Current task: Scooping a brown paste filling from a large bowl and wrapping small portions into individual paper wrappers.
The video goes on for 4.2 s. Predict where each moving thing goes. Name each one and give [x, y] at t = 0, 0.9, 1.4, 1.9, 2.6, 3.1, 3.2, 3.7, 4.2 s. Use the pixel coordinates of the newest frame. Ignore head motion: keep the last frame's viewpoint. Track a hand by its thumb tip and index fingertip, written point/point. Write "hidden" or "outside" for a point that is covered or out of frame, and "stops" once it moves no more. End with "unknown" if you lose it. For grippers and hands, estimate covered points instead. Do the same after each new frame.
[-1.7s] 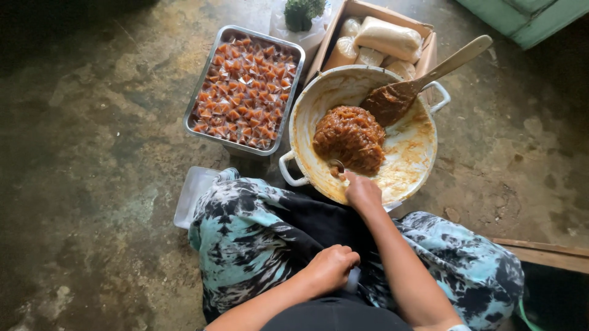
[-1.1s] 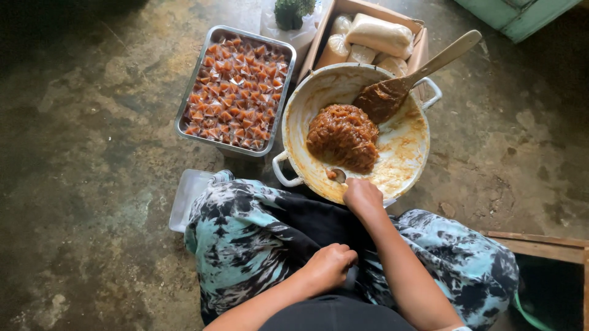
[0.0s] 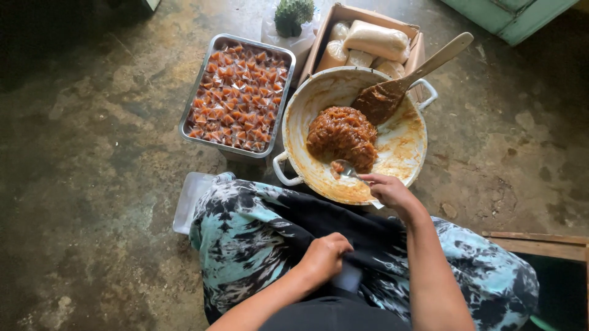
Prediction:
small metal spoon: [352, 172] [362, 189] [356, 198] [358, 200] [383, 174] [364, 179] [359, 177] [373, 181] [373, 181]
small translucent wrapper: [348, 259] [343, 185] [340, 189] [340, 188] [327, 182] [329, 186] [329, 183] [341, 197] [346, 192]
left hand: [336, 256]/[352, 250] [342, 198]/[339, 174] [337, 200]/[337, 169] [333, 196]/[332, 167] [323, 190]/[316, 161] [318, 188]/[314, 166] [318, 187]/[315, 168] [329, 187]/[332, 186] [332, 195]/[340, 184]
right hand: [374, 194]/[358, 179] [374, 221]/[370, 205] [370, 223]/[366, 211] [372, 222]/[368, 211] [391, 202]/[390, 188] [370, 181]/[370, 177] [362, 180]/[355, 175] [353, 203]/[349, 190] [361, 199]/[349, 181]

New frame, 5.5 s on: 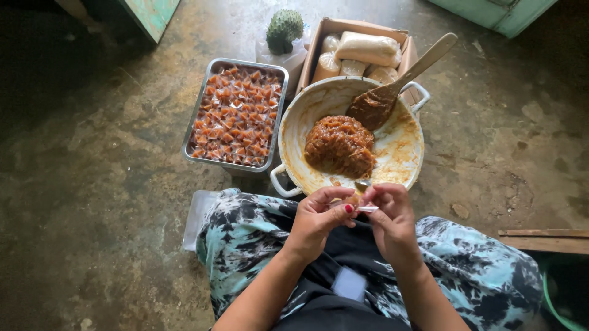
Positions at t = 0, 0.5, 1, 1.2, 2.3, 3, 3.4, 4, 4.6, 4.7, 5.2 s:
small translucent wrapper: [356, 203] [371, 217] [374, 221] [371, 210] [370, 212] [363, 198] [363, 196] [363, 198] [402, 170] [404, 183] [410, 190]
left hand: [351, 207]/[351, 193] [362, 219]/[368, 207] [375, 228]/[377, 213] [369, 220]/[370, 204] [360, 202]/[361, 203] [355, 192]/[359, 185] [355, 193]/[359, 186] [358, 202]/[359, 195] [393, 180]/[397, 177] [393, 178]/[394, 160] [401, 196]/[404, 189]
right hand: [369, 206]/[375, 188] [385, 217]/[357, 184] [385, 216]/[364, 184] [395, 217]/[382, 194] [381, 203]/[377, 209] [370, 204]/[368, 190] [372, 199]/[368, 188] [371, 206]/[370, 198] [426, 187]/[414, 171] [427, 184]/[408, 163] [418, 201]/[419, 196]

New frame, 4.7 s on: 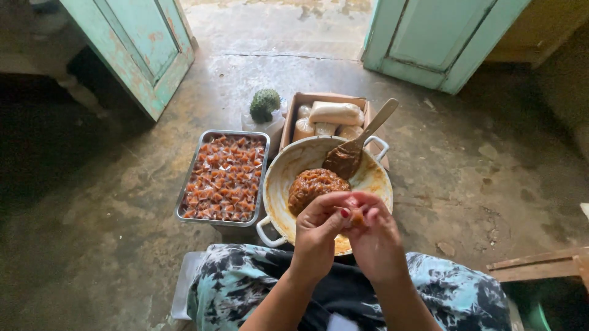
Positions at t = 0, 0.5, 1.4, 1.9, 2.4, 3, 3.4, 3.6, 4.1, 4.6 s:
small translucent wrapper: [357, 214] [360, 218] [361, 218] [359, 214] [354, 206] [361, 211] [348, 205] [347, 202] [350, 202] [358, 210]
left hand: [347, 211]/[346, 196] [356, 225]/[356, 218] [361, 229]/[357, 224] [358, 222]/[356, 216] [346, 211]/[345, 195] [354, 210]/[354, 202] [341, 206]/[343, 208] [338, 205]/[342, 207] [349, 203]/[345, 205] [348, 205]/[352, 205]
right hand: [375, 214]/[359, 198] [366, 226]/[366, 222] [365, 229]/[365, 224] [362, 224]/[364, 220] [360, 206]/[359, 197] [364, 207]/[364, 204] [360, 215]/[362, 211] [351, 214]/[357, 211] [358, 206]/[360, 207] [376, 210]/[370, 197]

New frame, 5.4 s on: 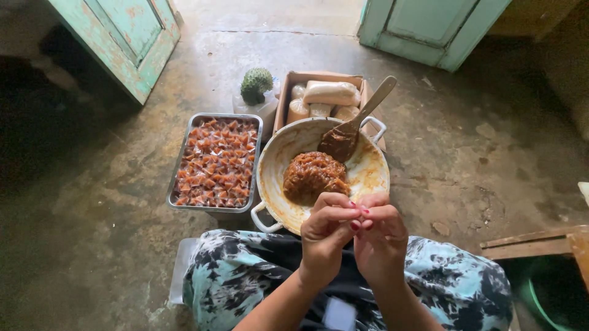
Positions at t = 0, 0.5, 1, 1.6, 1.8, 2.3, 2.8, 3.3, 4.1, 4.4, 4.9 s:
small translucent wrapper: [360, 216] [362, 217] [355, 211] [361, 211] [362, 214] [263, 189] hidden hidden hidden hidden hidden
small translucent wrapper: hidden hidden hidden hidden hidden hidden hidden hidden [331, 275] [321, 249] [290, 188]
left hand: [359, 223]/[358, 217] [360, 227]/[358, 221] [343, 213]/[349, 205] [357, 220]/[356, 215] [361, 224]/[359, 217] [256, 187]/[257, 175] [183, 159]/[186, 159] [302, 245]/[312, 237] [324, 267]/[324, 267] [313, 251]/[312, 251] [276, 189]/[278, 183]
right hand: [364, 226]/[366, 221] [367, 226]/[367, 223] [370, 213]/[366, 210] [366, 221]/[365, 220] [368, 223]/[368, 220] [374, 220]/[372, 206] [342, 269]/[337, 264] [343, 298]/[342, 293] [336, 281]/[331, 271] [335, 295]/[332, 286] [368, 222]/[370, 217]

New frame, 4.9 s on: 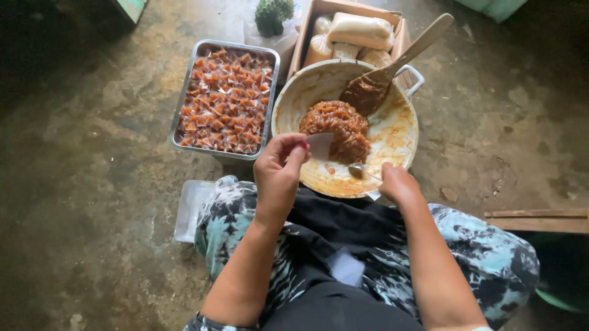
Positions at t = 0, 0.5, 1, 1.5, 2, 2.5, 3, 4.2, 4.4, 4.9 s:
small metal spoon: [367, 174] [339, 151] [331, 157] [342, 159] [336, 164] [333, 162] [337, 167] [334, 165] [331, 168] [336, 165]
small translucent wrapper: [318, 145] [303, 154] [272, 150] [283, 151] [286, 149] [293, 151] [291, 151] [295, 150] stops
left hand: [303, 146]/[305, 139] [286, 156]/[285, 149] [261, 153]/[260, 147] [268, 153]/[268, 146] [271, 155]/[272, 148] [278, 155]/[278, 148] [275, 154]/[276, 148] [280, 153]/[280, 147] stops
right hand: [381, 186]/[384, 180] [354, 166]/[347, 160] [344, 164]/[338, 158] [354, 167]/[352, 165] [350, 175]/[346, 168] [348, 175]/[339, 169] [351, 174]/[343, 169] [351, 171]/[344, 172] stops

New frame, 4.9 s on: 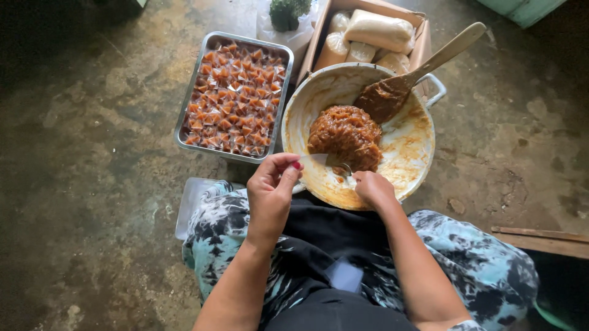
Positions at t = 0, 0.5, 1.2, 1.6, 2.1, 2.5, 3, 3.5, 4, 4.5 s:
small metal spoon: [347, 171] [336, 176] [350, 170] [365, 177] [361, 176] [363, 175] [369, 177] [368, 172] [361, 171] [360, 172]
small translucent wrapper: [314, 162] [312, 164] [315, 159] [318, 160] [318, 163] [319, 163] [324, 163] [322, 163] [337, 172] [338, 170]
left hand: [297, 163]/[298, 157] [295, 165]/[296, 157] [298, 164]/[299, 157] [300, 165]/[302, 159] [301, 167]/[303, 160] [301, 167]/[304, 161] [307, 169]/[309, 160] [311, 172]/[316, 162] [332, 185]/[333, 163] [330, 182]/[333, 163]
right hand: [359, 179]/[350, 179] [357, 184]/[342, 176] [364, 177]/[356, 173] [376, 186]/[370, 181] [372, 189]/[368, 187] [379, 186]/[371, 182] [376, 191]/[372, 187] [383, 191]/[374, 183] [372, 202]/[365, 193] [372, 200]/[367, 189]

